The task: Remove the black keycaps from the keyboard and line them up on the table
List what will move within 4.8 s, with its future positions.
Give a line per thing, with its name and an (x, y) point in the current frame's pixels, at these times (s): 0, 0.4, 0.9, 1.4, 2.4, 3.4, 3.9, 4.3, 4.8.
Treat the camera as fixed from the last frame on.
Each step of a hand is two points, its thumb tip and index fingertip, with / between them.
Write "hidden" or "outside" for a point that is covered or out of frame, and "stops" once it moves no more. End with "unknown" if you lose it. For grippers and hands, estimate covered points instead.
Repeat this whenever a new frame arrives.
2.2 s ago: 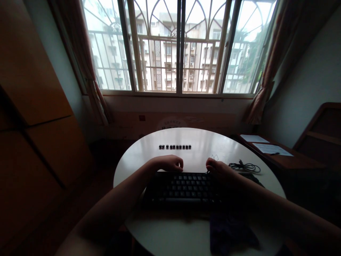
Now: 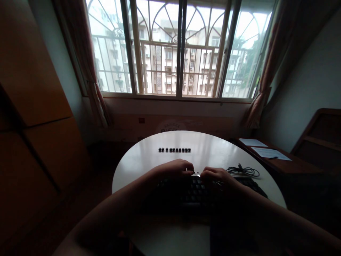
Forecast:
wire keycap puller: (209, 179) (212, 175) (228, 170) (235, 176) stops
black keycap: (193, 173) (190, 169) (191, 175) (196, 177) hidden hidden hidden hidden (203, 172)
left hand: (191, 174)/(193, 175) (189, 172)/(190, 172) (191, 177)/(195, 178) (193, 180)/(197, 179) (196, 181)/(199, 181) (194, 182)/(199, 182) (194, 182)/(199, 181) (195, 181)/(199, 180) (193, 175)/(200, 163)
right hand: (205, 182)/(201, 182) (207, 176)/(207, 178) (209, 169)/(205, 172) (203, 182)/(198, 178) (203, 183)/(197, 179) (204, 183)/(196, 178) (204, 183)/(196, 179) (203, 181)/(197, 178) (206, 174)/(202, 172)

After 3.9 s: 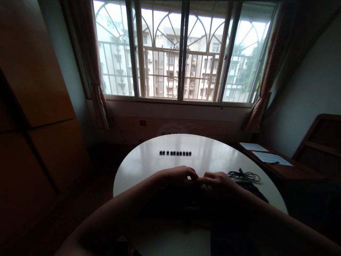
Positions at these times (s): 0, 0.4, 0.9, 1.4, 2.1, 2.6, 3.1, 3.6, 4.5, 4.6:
wire keycap puller: (239, 181) (239, 181) (239, 181) (239, 181) (239, 181) (239, 181) (239, 181) (222, 169) stops
black keycap: hidden hidden (204, 176) (200, 158) (193, 154) stops
left hand: (195, 185)/(200, 185) (196, 185)/(200, 184) (194, 178)/(201, 167) (191, 182)/(195, 182) (191, 182)/(194, 182) (191, 182)/(194, 182) (187, 180)/(190, 181) stops
right hand: (204, 187)/(197, 183) (203, 185)/(198, 182) (207, 178)/(203, 175) (200, 158)/(198, 157) (194, 157)/(192, 155) (193, 144)/(193, 145) (236, 154)/(224, 163) (220, 167)/(219, 167) (217, 170)/(216, 171) (217, 171)/(216, 171)

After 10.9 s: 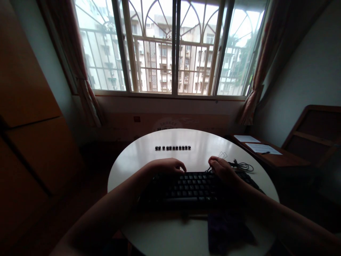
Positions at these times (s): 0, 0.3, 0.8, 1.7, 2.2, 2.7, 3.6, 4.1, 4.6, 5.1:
wire keycap puller: (215, 164) (217, 161) (211, 175) (214, 174) hidden hidden hidden hidden hidden hidden
black keycap: (206, 174) (207, 170) (194, 170) (191, 168) (191, 168) (192, 169) hidden hidden hidden hidden
left hand: (183, 174)/(185, 173) (183, 174)/(186, 173) (194, 175)/(197, 171) (191, 173)/(199, 165) (190, 174)/(200, 156) (193, 175)/(201, 156) (190, 175)/(202, 158) (189, 175)/(202, 159) stops
right hand: (211, 160)/(213, 167) (212, 159)/(215, 166) (207, 177)/(203, 179) (208, 174)/(205, 177) (206, 174)/(197, 173) (202, 177)/(195, 173) (201, 178)/(193, 171) stops

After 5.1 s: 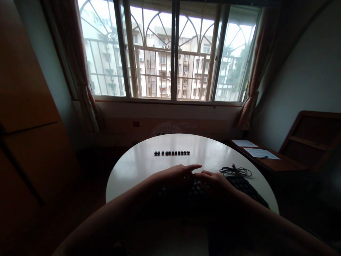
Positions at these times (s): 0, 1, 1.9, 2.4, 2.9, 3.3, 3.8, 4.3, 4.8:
left hand: (188, 181)/(201, 167) (188, 183)/(201, 171) (190, 180)/(201, 174) (191, 181)/(202, 173) (194, 184)/(204, 169) (195, 183)/(202, 179) (192, 181)/(197, 180) (182, 176)/(186, 176) (180, 179)/(181, 181)
right hand: (201, 184)/(191, 176) (201, 185)/(191, 177) (202, 185)/(192, 174) (201, 184)/(193, 176) (201, 184)/(193, 180) (202, 184)/(195, 179) (201, 185)/(196, 179) (201, 183)/(199, 178) (202, 181)/(198, 176)

